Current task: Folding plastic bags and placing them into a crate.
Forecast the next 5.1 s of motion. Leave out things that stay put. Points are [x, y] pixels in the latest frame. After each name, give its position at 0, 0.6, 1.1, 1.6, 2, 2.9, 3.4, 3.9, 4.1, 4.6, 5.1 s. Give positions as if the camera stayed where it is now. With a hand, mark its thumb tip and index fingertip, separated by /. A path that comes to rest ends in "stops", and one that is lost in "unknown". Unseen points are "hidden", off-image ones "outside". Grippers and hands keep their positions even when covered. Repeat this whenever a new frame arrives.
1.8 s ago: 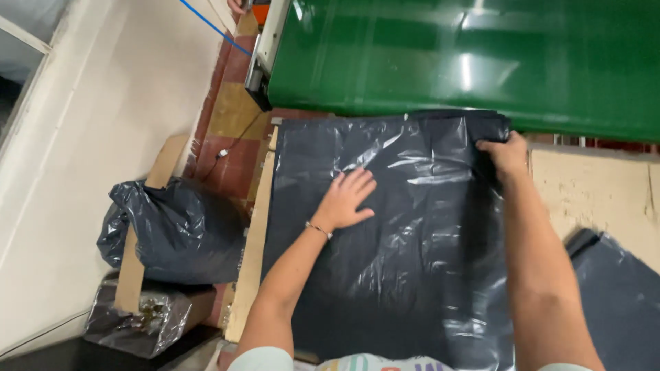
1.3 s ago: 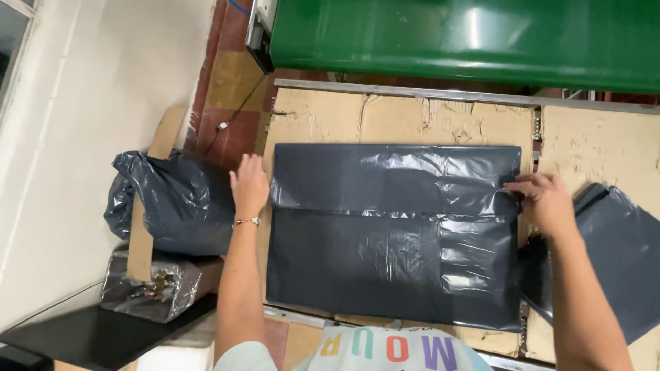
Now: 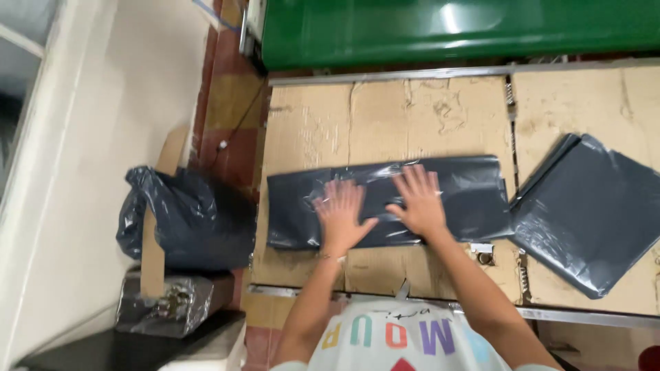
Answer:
black plastic bag: [386, 203] [399, 231] [437, 235] [435, 235] [439, 235] [604, 206] [571, 204] [608, 230] outside outside outside
folded black plastic bag: [588, 213] [588, 213] [588, 213] [588, 213] [588, 213] [588, 213] [614, 206] [590, 157] [643, 262] outside outside
left hand: [373, 219]/[360, 188] [354, 282]/[348, 277] [377, 220]/[372, 222] [382, 228]/[369, 232] [407, 214]/[392, 202] [563, 177]/[541, 171] [534, 167]/[522, 163] [611, 202]/[603, 178] outside outside outside
right hand: [386, 203]/[395, 171] [359, 279]/[357, 263] [438, 278]/[436, 274] [459, 249]/[466, 244] [441, 280]/[467, 267] [631, 242]/outside [603, 239]/[626, 234] [622, 255]/[625, 255] outside outside outside

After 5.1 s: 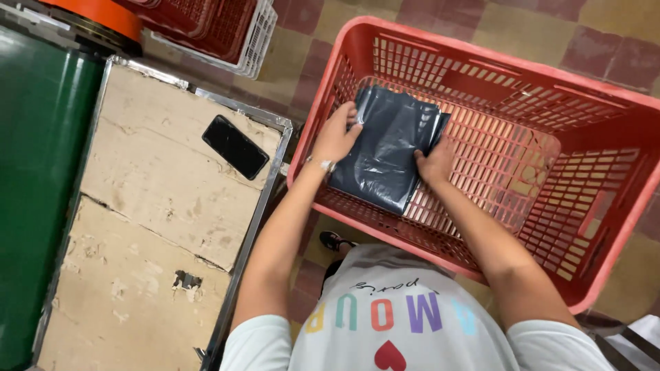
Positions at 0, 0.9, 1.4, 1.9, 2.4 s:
black plastic bag: [387, 147] [315, 180] hidden hidden hidden
left hand: [361, 125]/[353, 104] [230, 309]/[233, 300] outside/[174, 367] outside/[128, 365] [128, 355]/[131, 353]
right hand: [413, 148]/[435, 130] [296, 136]/[293, 120] [85, 301]/[75, 290] [156, 253]/[147, 230] [160, 249]/[149, 232]

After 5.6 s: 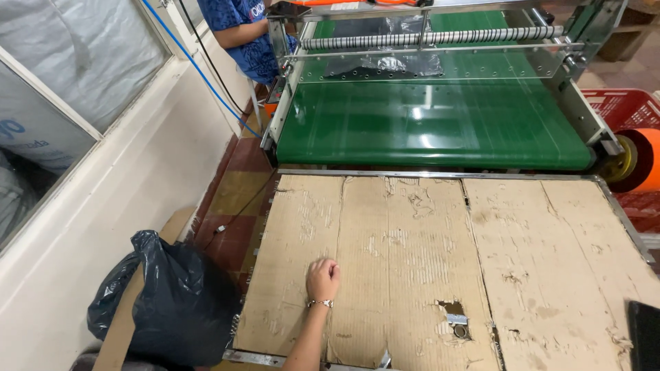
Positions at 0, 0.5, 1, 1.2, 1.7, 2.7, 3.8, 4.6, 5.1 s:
black plastic bag: [384, 60] [384, 60] [384, 60] hidden hidden [391, 120] [399, 224] [392, 228] [401, 240]
left hand: [335, 267]/[336, 269] [339, 267]/[337, 267] [339, 266]/[337, 266] [340, 266]/[338, 266] [370, 221]/[370, 224] [344, 183]/[358, 181] [333, 175]/[325, 166] [295, 286]/[290, 287] [377, 331]/[374, 310]

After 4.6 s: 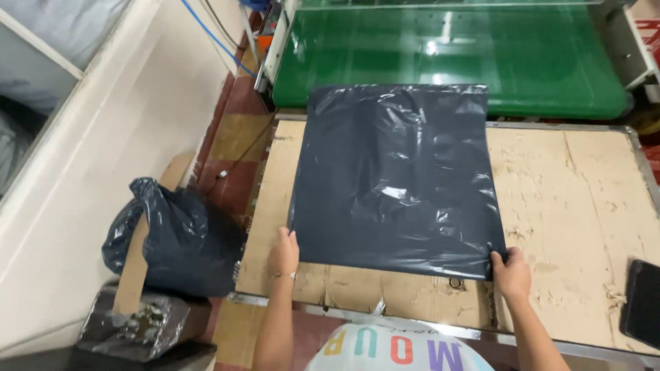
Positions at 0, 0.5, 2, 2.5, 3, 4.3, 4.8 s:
black plastic bag: [395, 180] [403, 196] [407, 181] [411, 187] [413, 190] [393, 206] [398, 212]
left hand: [294, 233]/[289, 234] [374, 278]/[371, 259] [392, 179]/[392, 159] [344, 172]/[335, 168] [307, 162]/[308, 150] [304, 243]/[307, 247] [384, 249]/[378, 221]
right hand: [494, 250]/[504, 253] [419, 289]/[417, 264] [467, 126]/[479, 119] [487, 179]/[480, 177] [506, 178]/[489, 166] [506, 266]/[505, 266] [398, 250]/[402, 219]

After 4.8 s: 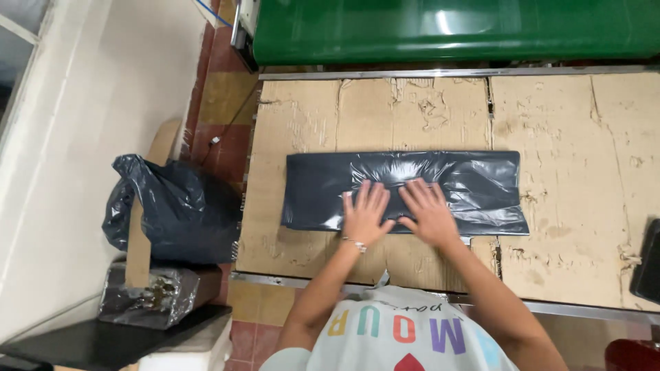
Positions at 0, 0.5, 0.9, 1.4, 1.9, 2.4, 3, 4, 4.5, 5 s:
black plastic bag: [402, 193] [407, 196] [405, 193] [408, 222] [438, 209] [438, 211] [509, 286] outside outside hidden
left hand: [388, 220]/[381, 192] [407, 190]/[409, 163] [341, 224]/[326, 190] [382, 257]/[376, 255] [383, 205]/[375, 209] [393, 198]/[385, 190] [467, 273]/[471, 268] [567, 364]/[568, 348] [556, 360]/[553, 341] [432, 297]/[436, 280]
right hand: [403, 221]/[406, 188] [408, 182]/[412, 159] [464, 183]/[487, 158] [373, 276]/[367, 258] [437, 251]/[438, 245] [451, 260]/[458, 260] [520, 307]/[555, 263] outside outside outside

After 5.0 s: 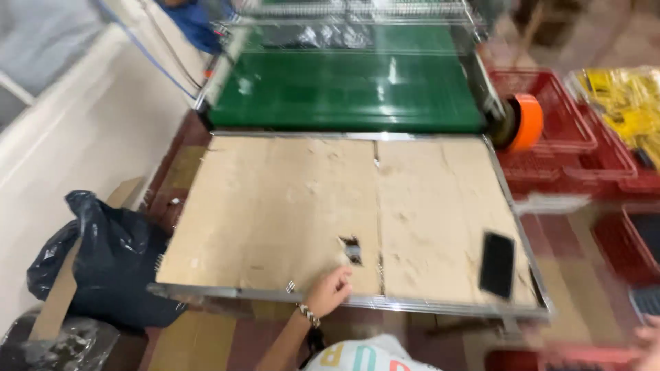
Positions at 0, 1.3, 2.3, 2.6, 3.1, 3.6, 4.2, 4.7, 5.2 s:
left hand: [347, 286]/[351, 274] [295, 222]/[295, 223] [296, 221]/[294, 225] [296, 221]/[294, 225] [296, 222]/[295, 225] [297, 222]/[295, 226] [296, 222]/[295, 225] [296, 222]/[294, 225] [311, 194]/[312, 197]
right hand: [637, 318]/[613, 318] [401, 227]/[426, 211] [402, 229]/[425, 212] [402, 227]/[424, 212] [400, 227]/[424, 212] [399, 228]/[424, 212] [399, 228]/[424, 211] [399, 228]/[423, 212] [397, 233]/[419, 213]

